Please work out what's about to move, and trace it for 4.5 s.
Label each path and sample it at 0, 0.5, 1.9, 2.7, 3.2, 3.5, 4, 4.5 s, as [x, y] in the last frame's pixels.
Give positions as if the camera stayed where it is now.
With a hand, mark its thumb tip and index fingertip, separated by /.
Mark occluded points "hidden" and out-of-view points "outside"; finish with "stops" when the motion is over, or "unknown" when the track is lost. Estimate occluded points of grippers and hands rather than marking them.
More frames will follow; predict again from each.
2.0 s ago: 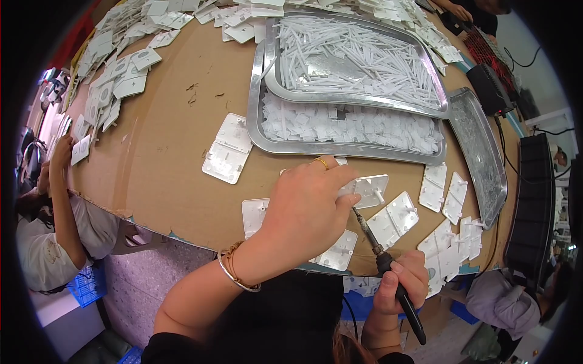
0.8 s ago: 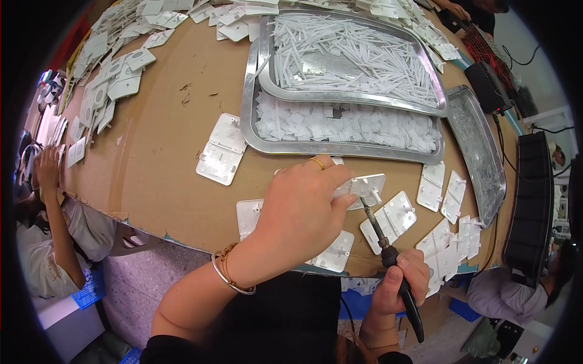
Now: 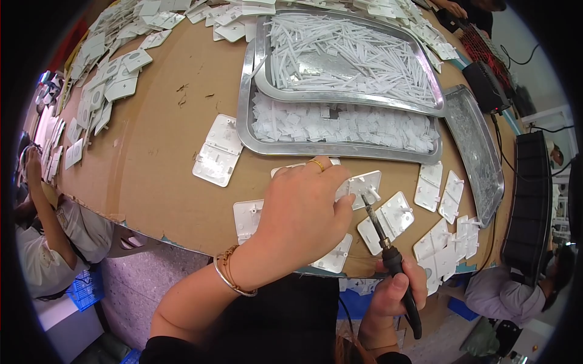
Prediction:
black soldering iron: [393, 260] [395, 256] [416, 267] [371, 277] [361, 271] [360, 271] [373, 271] [371, 269]
white plastic plate: [355, 191] [356, 191] [374, 201] [371, 193] stops
white plastic plate: [331, 252] [331, 252] [331, 252] [322, 211] [324, 208] stops
left hand: [347, 199]/[342, 180] [348, 198]/[342, 181] [363, 223]/[366, 186] [320, 222]/[311, 201] [317, 221]/[307, 208] [317, 221]/[307, 208] [324, 223]/[309, 200] [321, 222]/[307, 196]
right hand: [396, 282]/[406, 261] [399, 277]/[406, 256] [405, 307]/[426, 281] [378, 312]/[385, 282] [355, 305]/[370, 277] [357, 302]/[370, 276] [380, 296]/[387, 274] [371, 291]/[379, 270]

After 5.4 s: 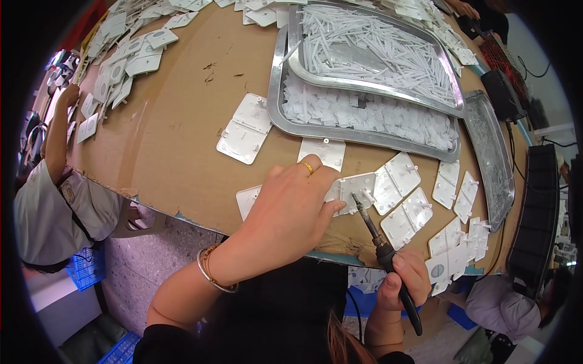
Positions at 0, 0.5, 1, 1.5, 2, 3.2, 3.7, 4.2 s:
black soldering iron: [387, 258] [390, 261] [389, 261] [389, 270] [381, 267] [396, 239] [378, 251] [373, 248]
white plastic plate: [348, 194] [348, 194] [347, 194] [347, 194] [347, 191] [394, 225] stops
white plastic plate: [322, 157] [322, 157] [322, 157] [322, 157] [322, 157] [322, 174] [324, 187] hidden
left hand: [336, 207]/[334, 181] [336, 205]/[333, 181] [335, 206]/[332, 181] [339, 202]/[333, 183] [341, 198]/[333, 182] [324, 191]/[303, 169] [322, 198]/[316, 174] unknown
right hand: [385, 280]/[395, 259] [396, 284]/[400, 264] [396, 281]/[398, 263] [399, 293]/[400, 272] [387, 292]/[392, 271] [399, 269]/[414, 241] [385, 267]/[398, 255] [378, 262]/[391, 252]

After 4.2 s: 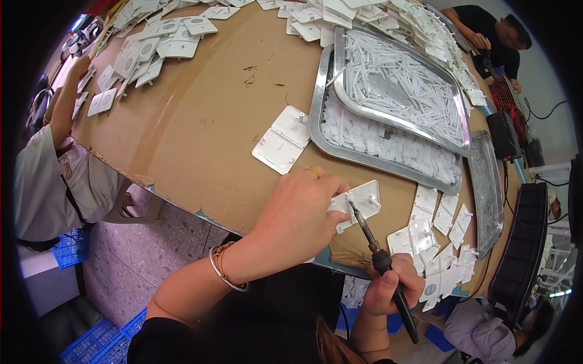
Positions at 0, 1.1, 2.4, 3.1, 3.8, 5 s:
black soldering iron: [383, 263] [391, 261] [395, 261] [392, 278] [385, 273] [384, 271]
white plastic plate: hidden hidden hidden [356, 203] [355, 203] [379, 213]
right hand: [387, 276]/[397, 268] [402, 270]/[403, 266] [407, 270]/[408, 266] [404, 289]/[408, 284] [394, 280]/[398, 281] [394, 294]/[400, 275]

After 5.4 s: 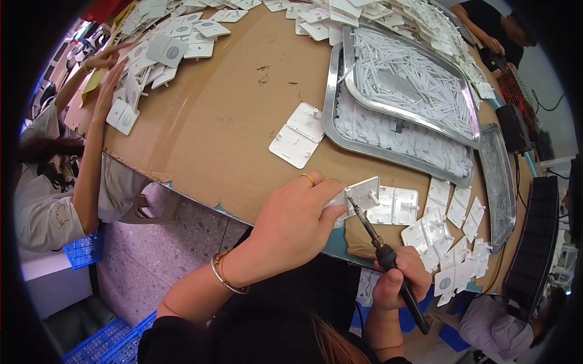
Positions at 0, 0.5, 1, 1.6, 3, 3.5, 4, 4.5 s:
black soldering iron: [387, 258] [386, 258] [392, 254] [392, 253] [388, 265] [388, 264] [426, 267] [423, 267]
white plastic plate: [352, 198] [351, 198] [349, 196] [349, 196] [347, 193] [346, 193] [379, 206] [411, 228]
white plastic plate: [297, 135] [297, 135] [297, 135] [297, 135] [297, 135] [297, 135] [297, 135] [292, 147]
left hand: [338, 208]/[341, 191] [338, 209]/[340, 190] [338, 208]/[337, 189] [337, 209]/[336, 189] [337, 210]/[332, 189] [338, 210]/[331, 188] [368, 223]/[365, 191] [293, 164]/[274, 129]
right hand: [389, 276]/[403, 264] [389, 273]/[401, 263] [401, 265]/[405, 261] [399, 263]/[405, 260] [398, 276]/[399, 271] [396, 272]/[398, 267] [428, 304]/[430, 275] [424, 303]/[431, 271]

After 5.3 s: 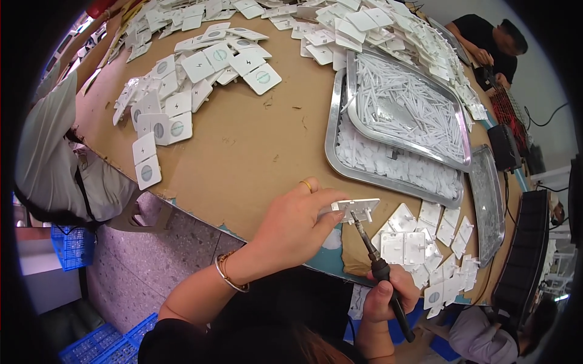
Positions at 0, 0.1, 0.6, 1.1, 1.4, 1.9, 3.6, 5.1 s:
black soldering iron: [381, 271] [380, 270] [380, 267] [379, 272] [378, 269] [378, 269] [389, 257] [498, 240]
white plastic plate: [349, 210] [349, 211] [350, 210] [348, 206] [349, 205] [349, 205] [350, 205] [411, 234]
white plastic plate: [463, 237] [463, 237] [463, 237] [463, 237] [463, 237] [463, 237] [463, 237] [474, 249]
white plastic plate with round logo: [442, 293] [442, 293] [442, 293] [442, 293] [442, 293] [442, 293] [442, 293] [421, 285]
left hand: [337, 218]/[341, 200] [338, 218]/[340, 200] [338, 217]/[342, 198] [335, 213]/[337, 197] [334, 213]/[333, 198] [332, 212]/[333, 199] [334, 214]/[334, 199] [377, 289]/[418, 240]
right hand: [379, 287]/[394, 277] [377, 287]/[393, 277] [374, 284]/[393, 275] [385, 284]/[394, 278] [386, 278]/[391, 276] [386, 278]/[392, 276] [397, 271]/[402, 264] [437, 261]/[456, 239]

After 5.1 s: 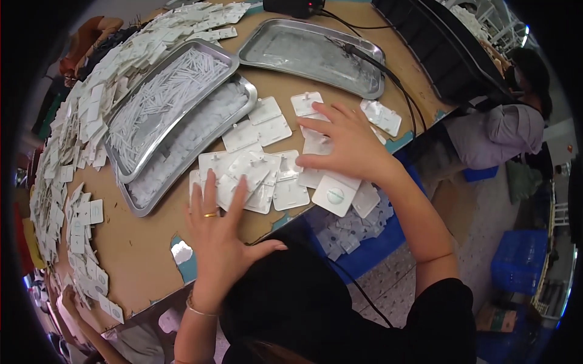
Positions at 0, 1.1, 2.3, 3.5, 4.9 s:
white plastic plate with round logo: [111, 308] [111, 308] [129, 279] [164, 214] [163, 244]
thin white plastic stick: hidden hidden hidden [188, 200] [177, 149]
left hand: [275, 242]/[242, 180] [386, 210]/[385, 182] [116, 239]/[92, 246] [159, 230]/[158, 218] [156, 246]/[160, 236]
right hand: [309, 158]/[308, 119] [381, 195]/[393, 169] [158, 127]/[149, 112] [198, 199]/[195, 197] [177, 146]/[179, 144]

